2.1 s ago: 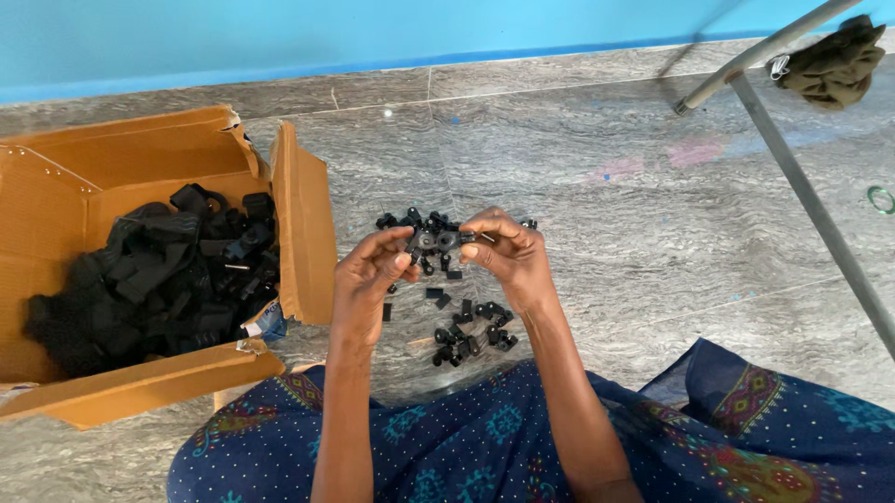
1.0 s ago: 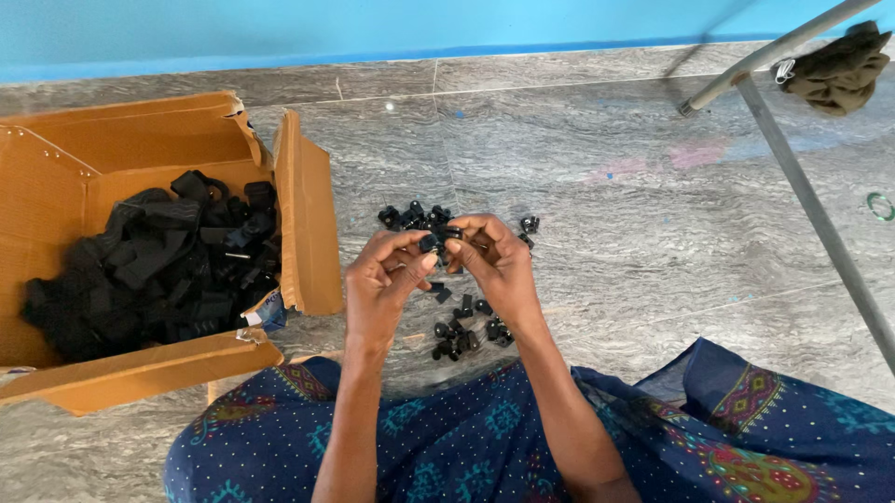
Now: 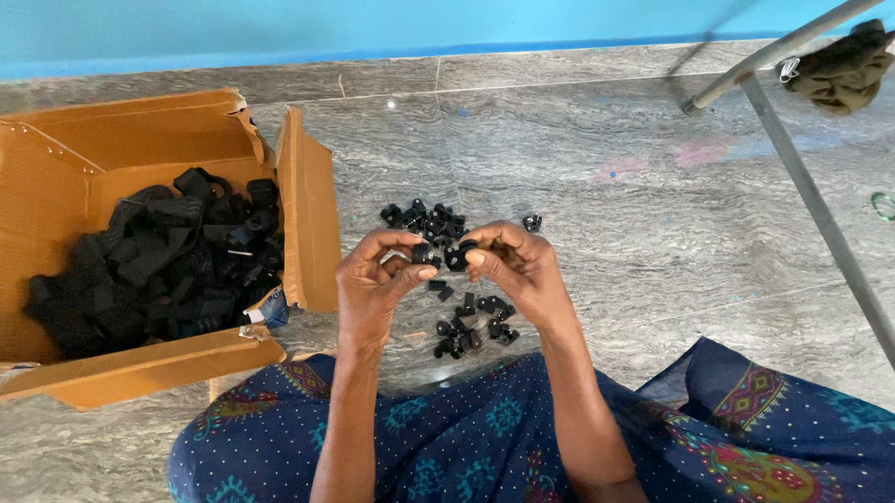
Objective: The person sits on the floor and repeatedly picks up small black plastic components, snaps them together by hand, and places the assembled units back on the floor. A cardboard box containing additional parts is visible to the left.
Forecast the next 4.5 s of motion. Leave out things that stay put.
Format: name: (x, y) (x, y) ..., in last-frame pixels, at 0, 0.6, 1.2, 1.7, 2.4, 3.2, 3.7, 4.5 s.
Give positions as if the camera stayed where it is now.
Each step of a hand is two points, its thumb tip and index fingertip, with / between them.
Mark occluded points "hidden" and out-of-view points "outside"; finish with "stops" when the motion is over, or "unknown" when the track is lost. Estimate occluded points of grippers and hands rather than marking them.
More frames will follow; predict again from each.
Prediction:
small black plastic component: (460, 256) (464, 251) (458, 250) (455, 246) (435, 247) (433, 250) (435, 255) (441, 252)
left hand: (432, 269)/(417, 241) (433, 270)/(422, 244) (432, 269)/(420, 239) (429, 267)/(415, 235) (426, 266)/(408, 237) (419, 266)/(401, 234) (422, 272)/(412, 234) (429, 273)/(418, 237)
right hand: (473, 256)/(467, 244) (473, 257)/(470, 238) (480, 256)/(466, 244) (465, 252)/(459, 219) (449, 259)/(452, 246) (446, 270)/(452, 261) (446, 272)/(447, 262) (450, 270)/(457, 254)

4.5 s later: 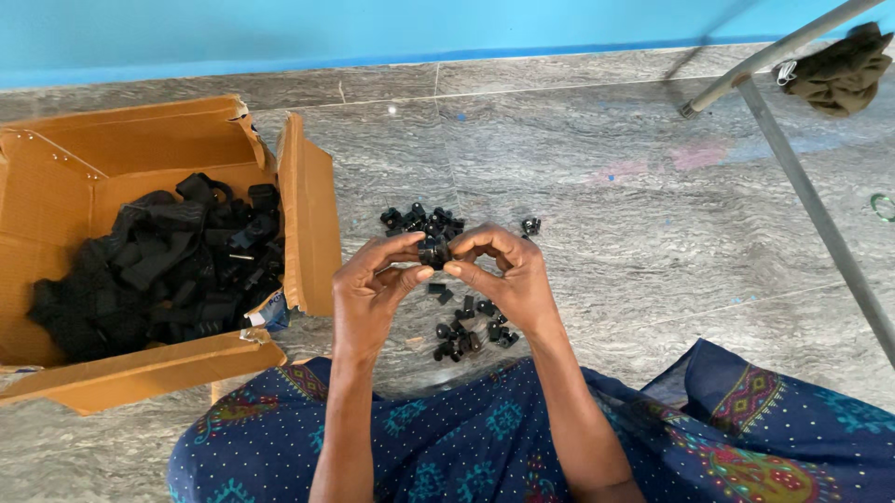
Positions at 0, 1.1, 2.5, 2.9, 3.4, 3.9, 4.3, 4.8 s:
small black plastic component: (428, 251) (528, 231) (543, 213) stops
small black plastic component: (441, 251) (532, 232) (548, 214) stops
small black plastic component: hidden hidden (438, 248) (441, 241) (477, 234) (472, 232) (468, 234) (480, 220)
small black plastic component: hidden hidden hidden hidden (392, 285) (392, 285) (433, 256) (438, 233)
left hand: (428, 272)/(419, 237) (449, 266)/(441, 235) (428, 268)/(424, 247) (437, 260)/(430, 241) (432, 282)/(440, 266) (422, 283)/(422, 274) (434, 262)/(429, 253) (442, 245)/(438, 218)
right hand: (449, 269)/(457, 253) (521, 237)/(525, 232) (441, 253)/(439, 234) (447, 252)/(442, 232) (481, 230)/(478, 228) (480, 241)/(474, 223) (471, 249)/(469, 227) (479, 231)/(475, 226)

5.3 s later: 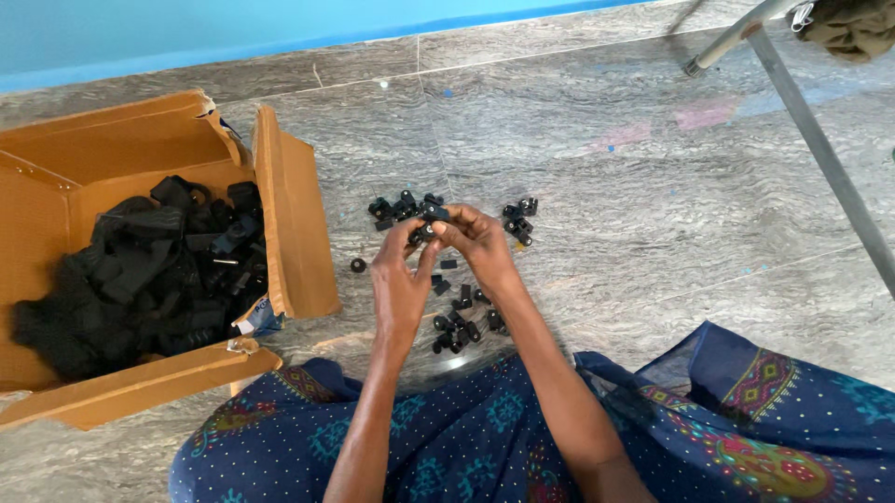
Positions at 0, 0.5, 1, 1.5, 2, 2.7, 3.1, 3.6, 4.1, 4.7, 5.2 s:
small black plastic component: (436, 215) (431, 212) (419, 222) (419, 228) (424, 220) (426, 229) (423, 232) (424, 234) stops
small black plastic component: (421, 233) (416, 228) (397, 223) (398, 228) (392, 232) (395, 236) (394, 237) (404, 240) (398, 240) (397, 242) (405, 242)
left hand: (434, 245)/(418, 222) (416, 241)/(414, 219) (407, 237)/(394, 215) (414, 239)/(406, 208) (398, 246)/(384, 214) (398, 257)/(383, 224) (396, 257)/(382, 223) (408, 259)/(392, 223) (403, 260)/(389, 225) (402, 262)/(387, 226) (408, 263)/(396, 225)
right hand: (437, 227)/(432, 218) (437, 228)/(432, 209) (423, 235)/(420, 215) (418, 251)/(417, 211) (436, 236)/(430, 212) (435, 249)/(435, 221) (435, 249)/(432, 222) (431, 254)/(429, 226) stops

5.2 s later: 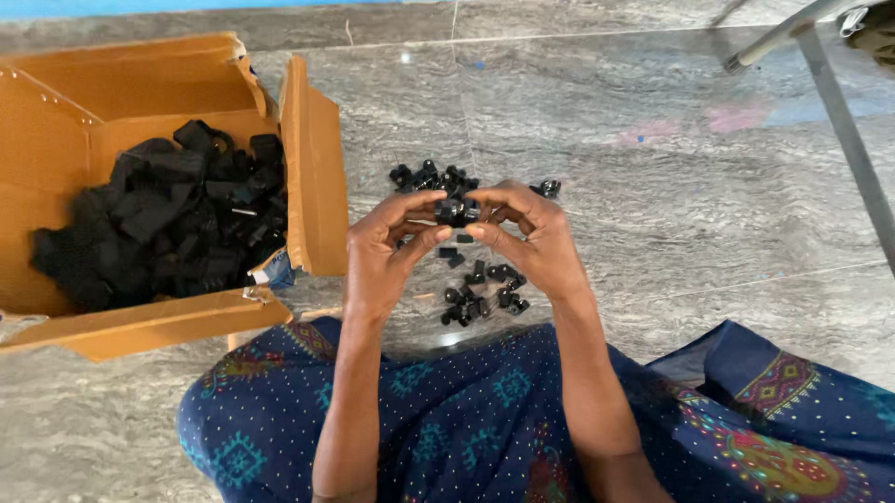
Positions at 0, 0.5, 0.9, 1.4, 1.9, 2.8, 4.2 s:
small black plastic component: (467, 211) (458, 212) (458, 218) (453, 222) (434, 235) (450, 237) (485, 213)
small black plastic component: (447, 211) (441, 212) (442, 219) (436, 222) (421, 234) (397, 235) (442, 215)
left hand: (447, 233)/(439, 194) (444, 234)/(435, 192) (444, 239)/(441, 198) (435, 242)/(435, 199) (421, 245)/(422, 221) (405, 241)/(394, 233) (424, 223)/(426, 192)
right hand: (471, 232)/(470, 197) (469, 230)/(468, 198) (452, 237)/(449, 207) (449, 242)/(447, 212) (436, 244)/(437, 231) (451, 246)/(453, 231) (490, 231)/(491, 199)

